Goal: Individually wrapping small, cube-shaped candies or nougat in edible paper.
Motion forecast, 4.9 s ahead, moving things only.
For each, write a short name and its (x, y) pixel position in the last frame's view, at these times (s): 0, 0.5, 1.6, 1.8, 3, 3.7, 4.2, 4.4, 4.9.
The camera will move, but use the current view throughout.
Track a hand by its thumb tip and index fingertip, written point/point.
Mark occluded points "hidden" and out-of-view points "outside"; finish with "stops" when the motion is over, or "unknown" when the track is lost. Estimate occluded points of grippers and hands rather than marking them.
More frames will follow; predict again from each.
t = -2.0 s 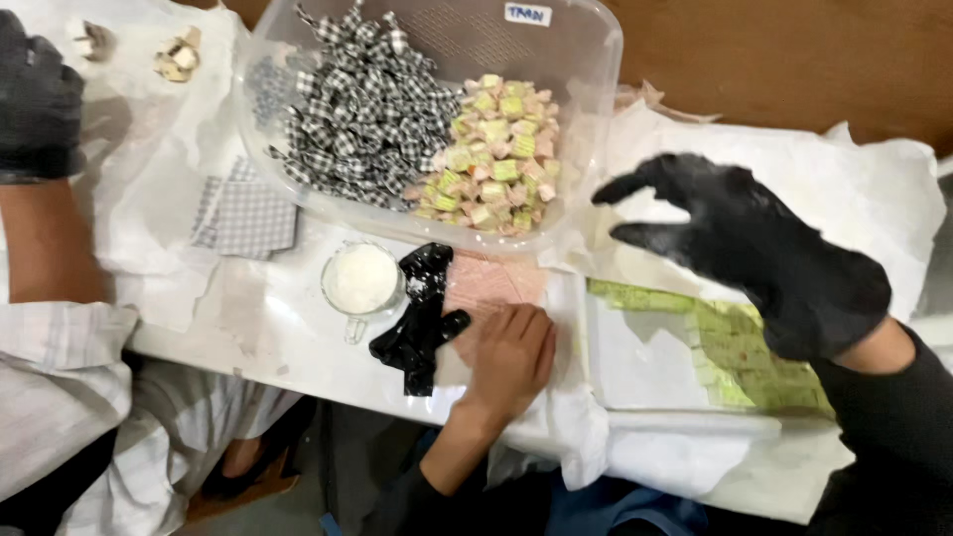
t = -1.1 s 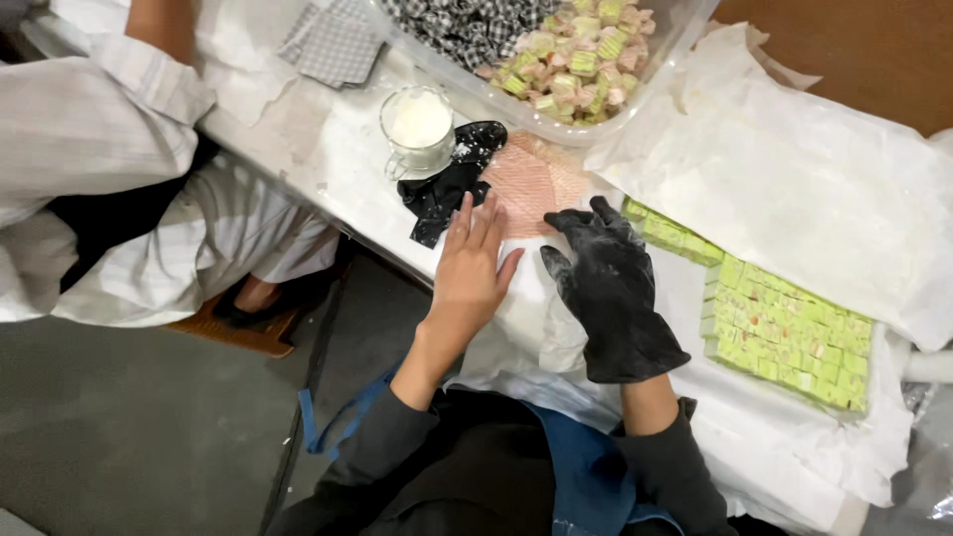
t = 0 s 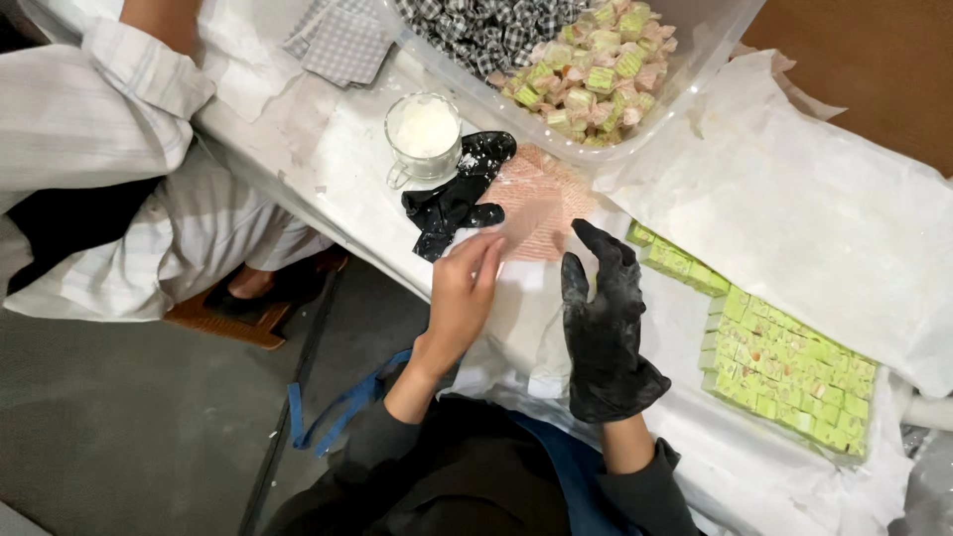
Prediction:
translucent pink-striped wrapper sheet: (527, 228) (804, 279) (915, 431) (936, 469) outside outside outside outside outside
left hand: (506, 246)/(516, 238) (646, 280)/(662, 264) (664, 331)/(661, 343) (662, 338)/(653, 342) (685, 352)/(671, 351) (692, 353)/(678, 356) stops
right hand: (568, 255)/(574, 223) (678, 291)/(701, 279) (844, 403)/(872, 385) (814, 404)/(840, 397) (751, 392)/(781, 375) (744, 391)/(789, 369) (761, 387)/(793, 374) (763, 384)/(795, 375) (728, 378)/(781, 379)

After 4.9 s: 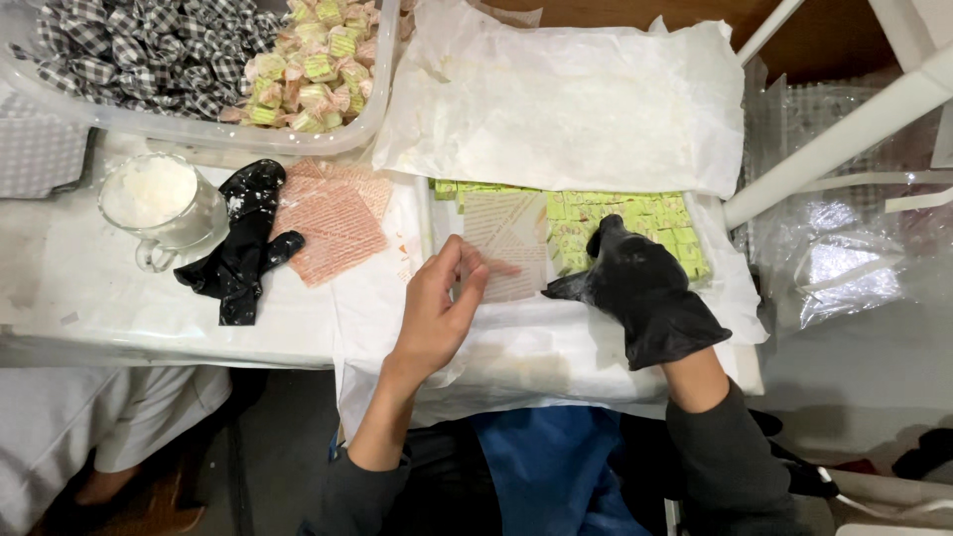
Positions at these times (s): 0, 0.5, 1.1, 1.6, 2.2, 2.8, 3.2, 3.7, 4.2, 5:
translucent pink-striped wrapper sheet: (503, 246) (504, 243) (504, 247) (505, 242) (495, 230) (533, 191) (529, 171) (527, 185) (521, 184) (518, 185)
green nougat cube: hidden hidden (586, 265) (584, 258) (566, 213) (604, 178) (632, 152) (563, 181) (558, 175) (546, 178)
left hand: (490, 268)/(483, 281) (486, 268)/(479, 282) (490, 268)/(483, 279) (487, 269)/(478, 279) (481, 254)/(478, 269) (488, 217)/(472, 156) (522, 183)/(550, 175) (527, 188)/(553, 177) (520, 184)/(546, 175) (529, 196)/(555, 178)
right hand: (547, 275)/(592, 251) (558, 290)/(595, 242) (564, 283)/(588, 255) (559, 286)/(569, 238) (546, 181)/(532, 188) (554, 174)/(554, 208) (610, 153)/(616, 121) (526, 189)/(537, 143) (532, 184)/(535, 145) (522, 196)/(538, 183)

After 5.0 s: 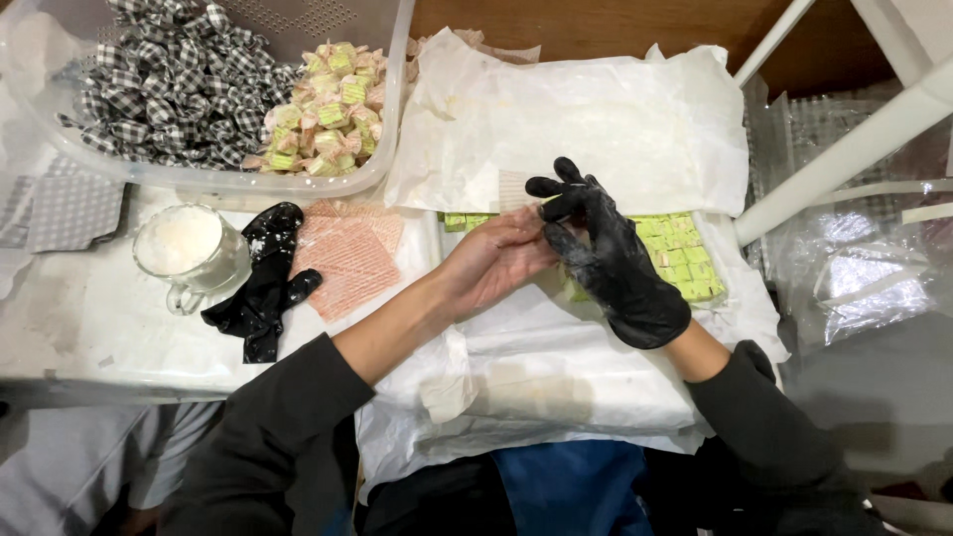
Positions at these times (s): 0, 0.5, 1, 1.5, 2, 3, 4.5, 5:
translucent pink-striped wrapper sheet: (527, 216) (528, 223) (531, 224) (531, 224) (531, 222) (541, 222) (535, 244) (531, 246)
green nougat cube: (553, 209) (546, 211) (539, 218) (539, 218) (539, 220) (541, 219) (543, 225) (532, 232)
left hand: (538, 226)/(563, 207) (534, 228)/(560, 203) (530, 239)/(568, 207) (530, 237)/(555, 216) (530, 239)/(565, 208) (524, 239)/(559, 213) (517, 190)/(555, 215) (525, 204)/(553, 215)
right hand: (531, 227)/(545, 214) (540, 228)/(541, 186) (537, 231)/(541, 198) (541, 233)/(544, 193) (544, 234)/(543, 199) (568, 189)/(581, 146) (544, 221)/(547, 201) (538, 242)/(540, 216)

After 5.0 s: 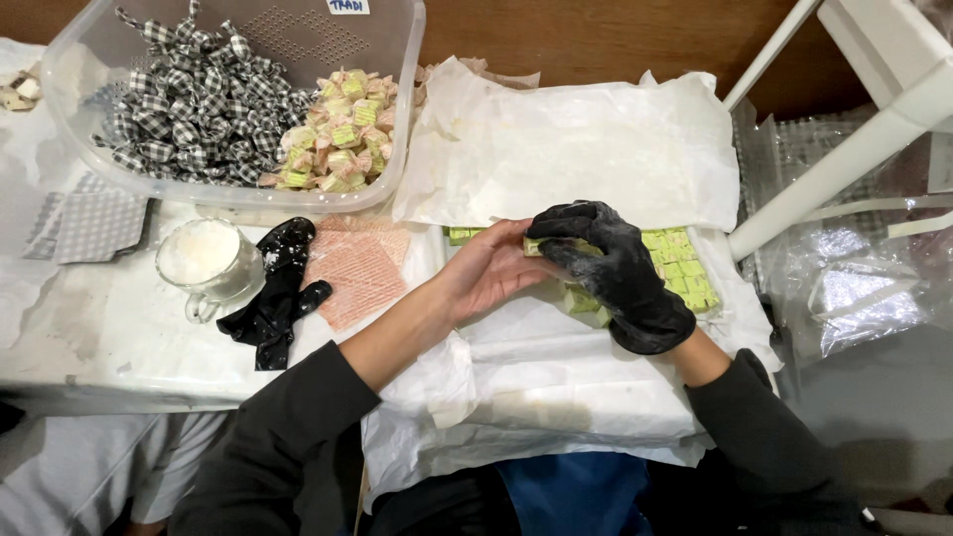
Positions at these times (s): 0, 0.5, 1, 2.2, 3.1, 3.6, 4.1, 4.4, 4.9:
green nougat cube: (535, 246) (535, 244) (545, 235) (544, 245) (543, 250) (552, 241) (554, 243) (556, 242) (562, 241)
left hand: (528, 219)/(554, 229) (523, 225)/(546, 229) (525, 214)/(544, 220) (525, 211)/(542, 222) (542, 245)/(535, 230) (538, 230)/(546, 218) (539, 243)/(558, 210) (534, 247)/(552, 216) (541, 245)/(558, 221)
right hand: (540, 254)/(542, 230) (534, 261)/(543, 231) (543, 253)/(555, 224) (547, 255)/(549, 230) (541, 262)/(546, 225) (545, 253)/(550, 218) stops

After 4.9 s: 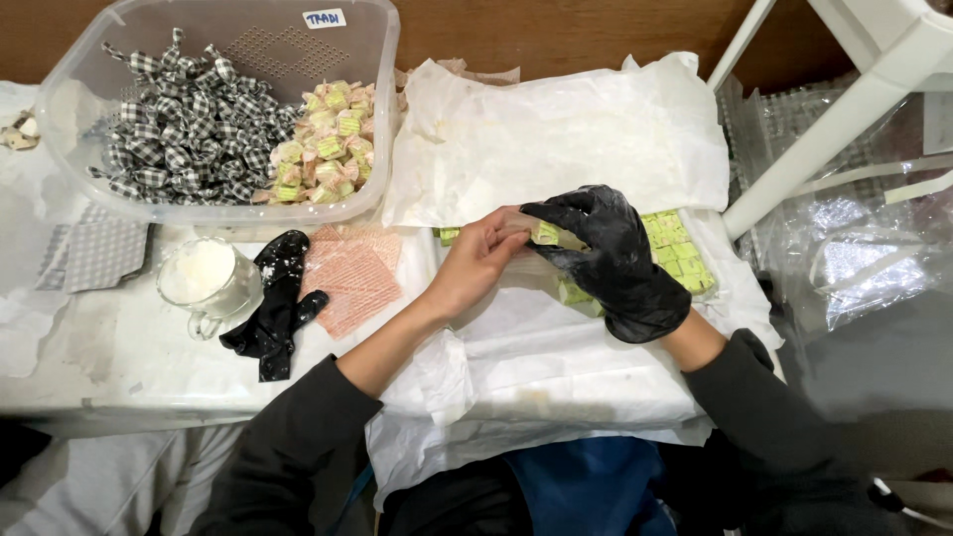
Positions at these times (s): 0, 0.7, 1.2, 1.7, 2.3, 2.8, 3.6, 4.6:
translucent pink-striped wrapper sheet: (532, 246) (528, 243) (530, 237) (545, 244) (531, 246) (538, 248) (536, 254) (525, 266)
green nougat cube: (546, 232) (539, 222) (539, 205) (547, 212) (561, 202) (545, 217) (539, 224) (535, 240)
left hand: (526, 238)/(542, 213) (518, 230)/(535, 208) (533, 246)/(540, 203) (527, 240)/(534, 205) (501, 209)/(525, 199) (499, 210)/(527, 201) (498, 220)/(525, 214) (508, 231)/(532, 226)
right hand: (539, 245)/(535, 207) (540, 237)/(564, 218) (534, 227)/(555, 200) (532, 231)/(552, 200) (549, 215)/(564, 182) (530, 234)/(563, 207) (534, 244)/(543, 189) (525, 262)/(525, 220)

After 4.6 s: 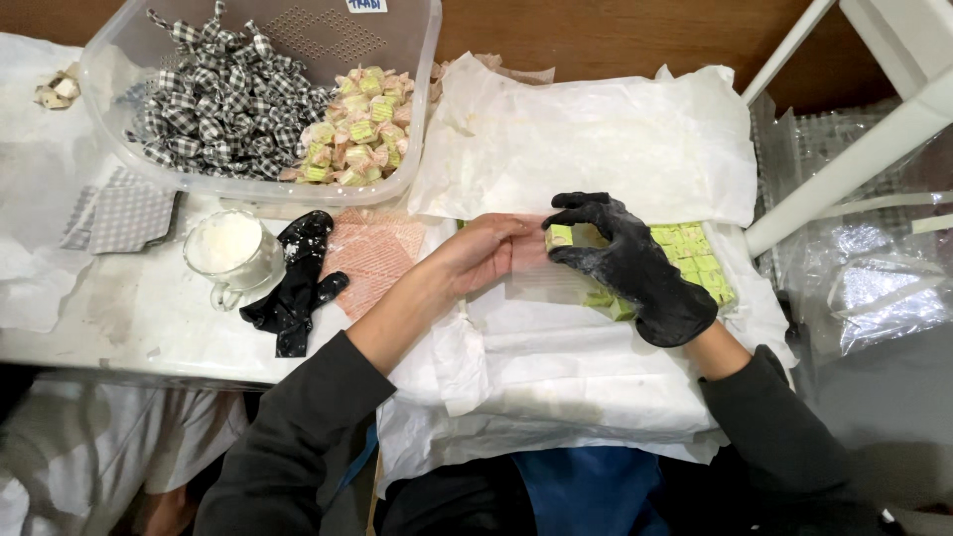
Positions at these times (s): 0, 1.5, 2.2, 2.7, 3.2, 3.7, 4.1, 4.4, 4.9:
left hand: (532, 226)/(555, 223) (534, 227)/(556, 215) (535, 207)/(560, 210) (545, 225)/(553, 216) (547, 240)/(548, 215) (544, 217)/(556, 216) (547, 227)/(557, 224) stops
right hand: (548, 257)/(552, 216) (556, 242)/(561, 214) (552, 245)/(579, 192) (549, 250)/(569, 203) (545, 257)/(552, 218) (553, 251)/(562, 215) (552, 251)/(561, 219) (556, 252)/(565, 216) (579, 241)/(571, 216)

